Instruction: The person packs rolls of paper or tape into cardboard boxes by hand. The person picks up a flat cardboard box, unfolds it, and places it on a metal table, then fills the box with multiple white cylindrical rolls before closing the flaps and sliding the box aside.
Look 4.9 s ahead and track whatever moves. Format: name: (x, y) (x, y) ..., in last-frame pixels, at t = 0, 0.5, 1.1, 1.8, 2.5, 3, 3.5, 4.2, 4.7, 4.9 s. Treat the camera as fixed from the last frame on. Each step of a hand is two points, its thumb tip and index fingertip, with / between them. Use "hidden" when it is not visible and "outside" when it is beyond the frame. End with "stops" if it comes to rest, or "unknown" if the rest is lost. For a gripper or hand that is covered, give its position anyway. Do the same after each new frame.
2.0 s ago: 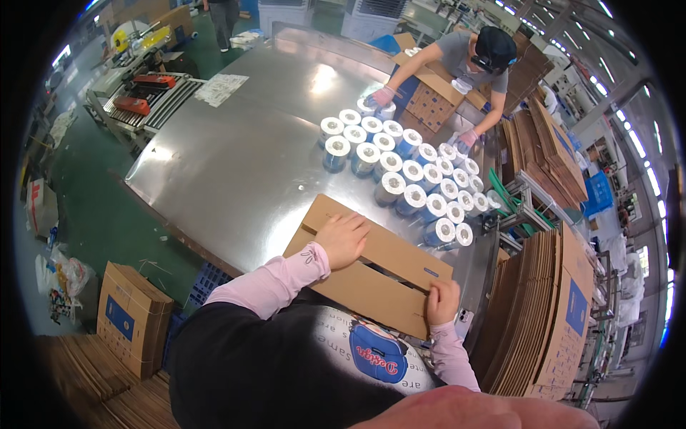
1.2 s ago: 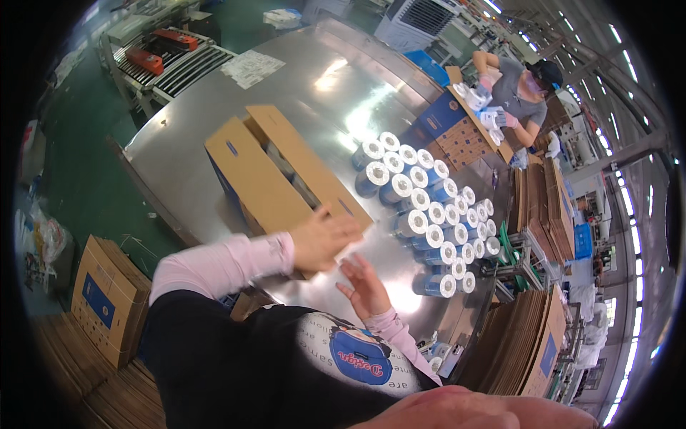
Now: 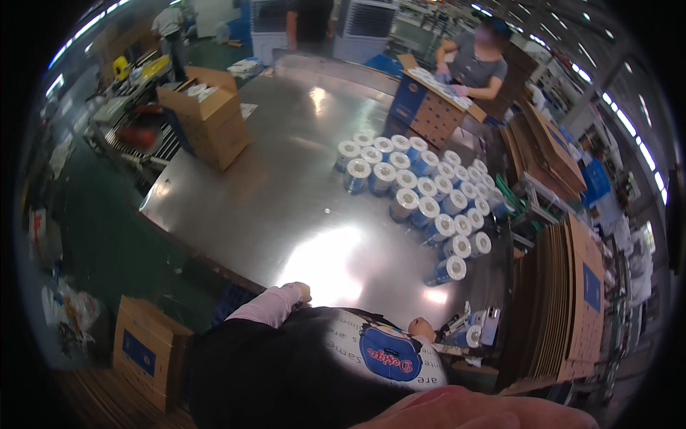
brown cardboard box with blue print: (587, 292) (587, 292) (586, 300) (479, 164) (388, 244) (424, 243) (419, 249) (445, 261) (379, 231) (372, 225)
left hand: (309, 303)/(304, 300) (302, 295)/(293, 289) (339, 305)/(333, 304) (348, 220)/(344, 206) (322, 153)/(321, 138) (317, 245)/(319, 218) (352, 230)/(358, 204) (325, 252)/(329, 253) (428, 291)/(428, 261) (428, 284)/(431, 263)
right hand: (415, 320)/(416, 321) (521, 293)/(525, 290) (562, 317)/(569, 318) (536, 266)/(541, 243) (461, 299)/(471, 273) (450, 268)/(454, 274) (473, 197)/(480, 182) (516, 282)/(511, 276) (458, 245)/(453, 233) (427, 232)/(441, 207)

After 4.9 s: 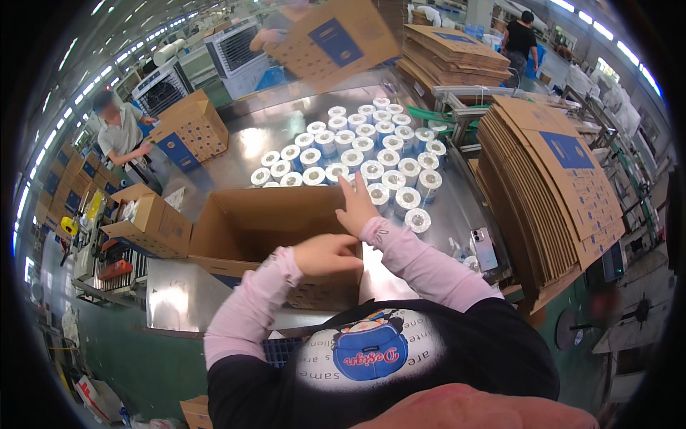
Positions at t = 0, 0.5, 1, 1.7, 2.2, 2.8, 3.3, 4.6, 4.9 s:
brown cardboard box with blue print: (279, 242) (290, 252) (333, 271) (337, 257) (334, 288) (349, 279) (347, 261) stops
pair of white rolls in blue wrap: hidden hidden hidden hidden hidden (356, 211) (328, 214) (357, 269) (363, 267)
pair of white rolls in blue wrap: hidden hidden hidden hidden hidden hidden (416, 212) (393, 259) (384, 259)
left hand: (354, 265)/(355, 242) (204, 231)/(200, 242) (256, 264)/(259, 260) (273, 213)/(278, 228) (303, 250)/(299, 248) (337, 237)/(341, 229) (339, 220)/(334, 206) (362, 272)/(362, 262) (373, 257)/(380, 246)
right hand: (342, 213)/(341, 183) (372, 214)/(364, 185) (399, 244)/(402, 240) (381, 198)/(393, 189) (366, 231)/(373, 224) (368, 235)/(374, 227) (424, 211)/(417, 203) (391, 260)/(384, 256) (404, 222)/(402, 200)

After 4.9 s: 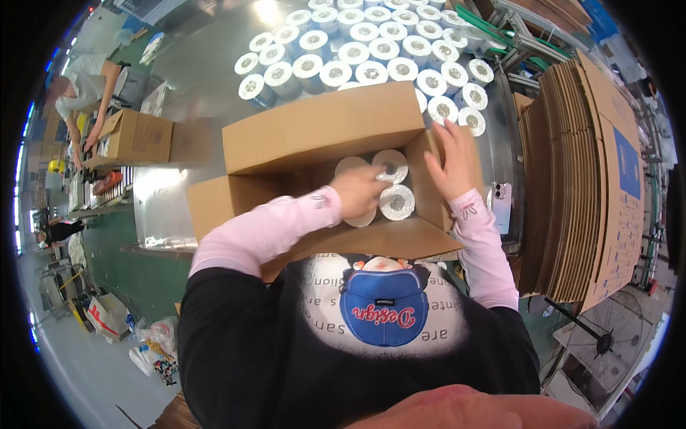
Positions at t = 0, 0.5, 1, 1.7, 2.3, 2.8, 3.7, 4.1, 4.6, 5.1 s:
brown cardboard box with blue print: (327, 182) (327, 182) (327, 182) (327, 182) (327, 182) (327, 182) (323, 176) (319, 183) (323, 184) (330, 196)
pair of white rolls in blue wrap: hidden (367, 108) (355, 114) (261, 210) (264, 221) (280, 200) (283, 201) (285, 201) (267, 217) (267, 217)
pair of white rolls in blue wrap: (457, 116) (457, 125) (433, 139) (415, 139) (325, 201) (311, 205) stops
left hand: (370, 192)/(381, 179) (374, 124)/(369, 106) (365, 122)/(359, 112) (246, 209)/(253, 191) (273, 219)/(275, 207) (291, 195)/(292, 188) (291, 191)/(291, 185) (288, 185)/(289, 180) (291, 178)/(293, 173) (265, 152)/(264, 152)
right hand: (418, 165)/(425, 134) (449, 124)/(443, 107) (435, 139)/(431, 130) (409, 139)/(396, 130) (319, 207)/(311, 200) (328, 170)/(309, 163) (360, 150)/(338, 125) (353, 153)/(330, 129) (358, 152)/(336, 128) (351, 150)/(346, 142)

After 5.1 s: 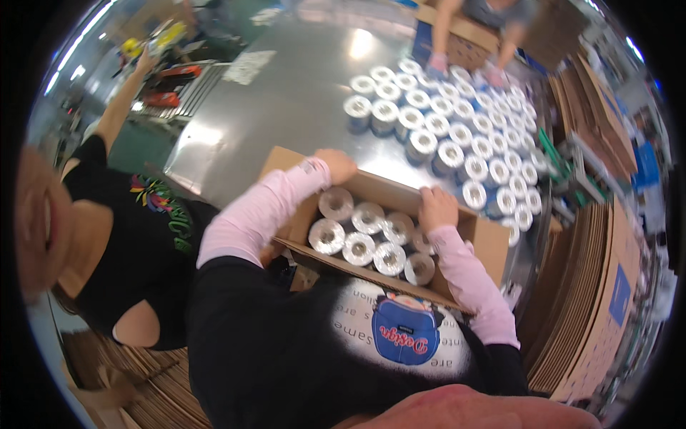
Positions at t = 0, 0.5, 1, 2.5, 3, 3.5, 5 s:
pair of white rolls in blue wrap: (435, 152) (435, 152) (426, 150) (361, 234) stops
pair of white rolls in blue wrap: (488, 199) (488, 199) (463, 182) hidden hidden hidden hidden
pair of white rolls in blue wrap: hidden hidden hidden (485, 161) (489, 161) (483, 165) (415, 236)
pair of white rolls in blue wrap: hidden hidden hidden (507, 223) (498, 208) (493, 219) (445, 247)
left hand: (350, 168)/(345, 168) (433, 185)/(437, 166) (432, 159)/(419, 150) (387, 154)/(386, 146) (479, 182)/(477, 167) (473, 184)/(475, 167) (418, 210)/(425, 203)
right hand: (423, 203)/(423, 195) (456, 203)/(457, 188) (459, 186)/(455, 181) (457, 227)/(470, 205) (493, 222)/(492, 202) (481, 223)/(478, 219) (455, 234)/(450, 223)

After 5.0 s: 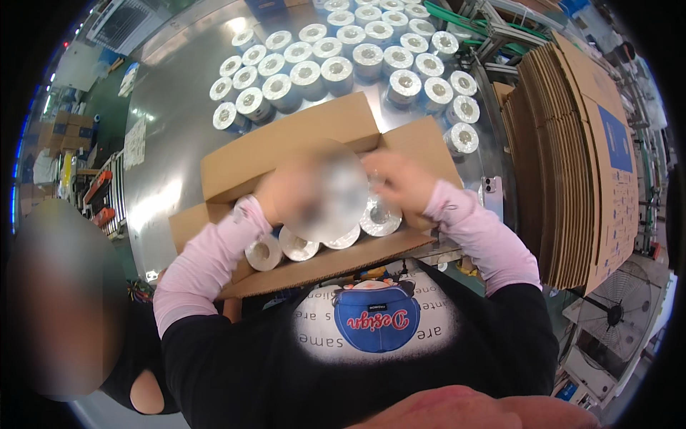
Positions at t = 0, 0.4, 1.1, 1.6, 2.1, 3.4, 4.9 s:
brown cardboard box with blue print: (316, 198) (316, 198) (316, 198) (316, 198) (316, 198) (316, 198) (305, 216)
pair of white rolls in blue wrap: (322, 77) (318, 78) (321, 87) (247, 232) (232, 240) (232, 240) hidden
pair of white rolls in blue wrap: (462, 124) (460, 129) (402, 154) (318, 194) (281, 223) (281, 223) hidden
pair of white rolls in blue wrap: hidden hidden hidden (262, 98) (262, 98) (316, 65) (290, 223)
pair of white rolls in blue wrap: hidden hidden hidden hidden (393, 92) (438, 117) (345, 207)
left hand: (320, 189)/(326, 174) (319, 92)/(303, 78) (312, 89)/(300, 83) (239, 237)/(243, 219) (254, 126)/(247, 115) (294, 71)/(297, 57) (293, 280)/(269, 237)
right hand: (382, 183)/(370, 173) (466, 141)/(455, 124) (428, 174)/(430, 159) (329, 182)/(310, 167) (360, 155)/(348, 127) (434, 114)/(434, 102) (352, 156)/(361, 152)

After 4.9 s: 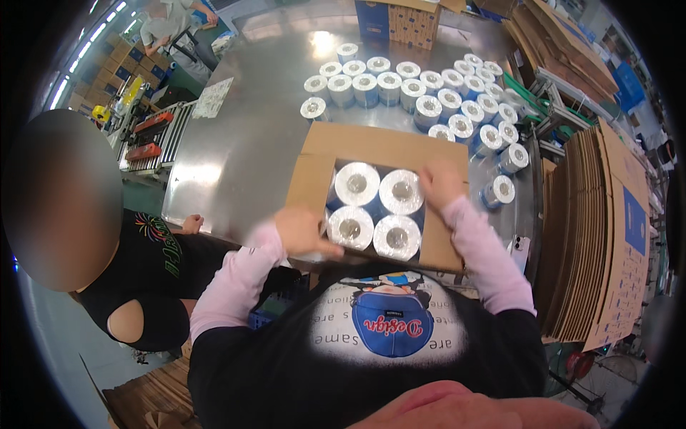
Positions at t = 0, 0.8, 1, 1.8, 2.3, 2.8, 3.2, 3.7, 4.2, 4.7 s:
brown cardboard box with blue print: (375, 198) (329, 197) (251, 175) (165, 103) stops
flat cardboard box with blue print: (625, 225) (625, 225) (625, 225) (625, 225) (625, 225) (640, 241) (630, 214) (629, 219) (621, 240) (624, 236)
left hand: (337, 254)/(328, 213) (358, 167)/(357, 153) (403, 254)/(415, 217) (316, 235)/(315, 222) (312, 248)/(309, 240) (321, 247)/(321, 242) (312, 250)/(311, 245) (311, 247)/(310, 247) stops
right hand: (420, 174)/(427, 174) (450, 234)/(457, 215) (413, 230)/(428, 207) (429, 271)/(433, 272) (398, 259)/(401, 254) (616, 257)/(626, 255) (602, 272)/(623, 279) (608, 282)/(608, 282) (585, 279)/(600, 266) (560, 286)/(579, 264)

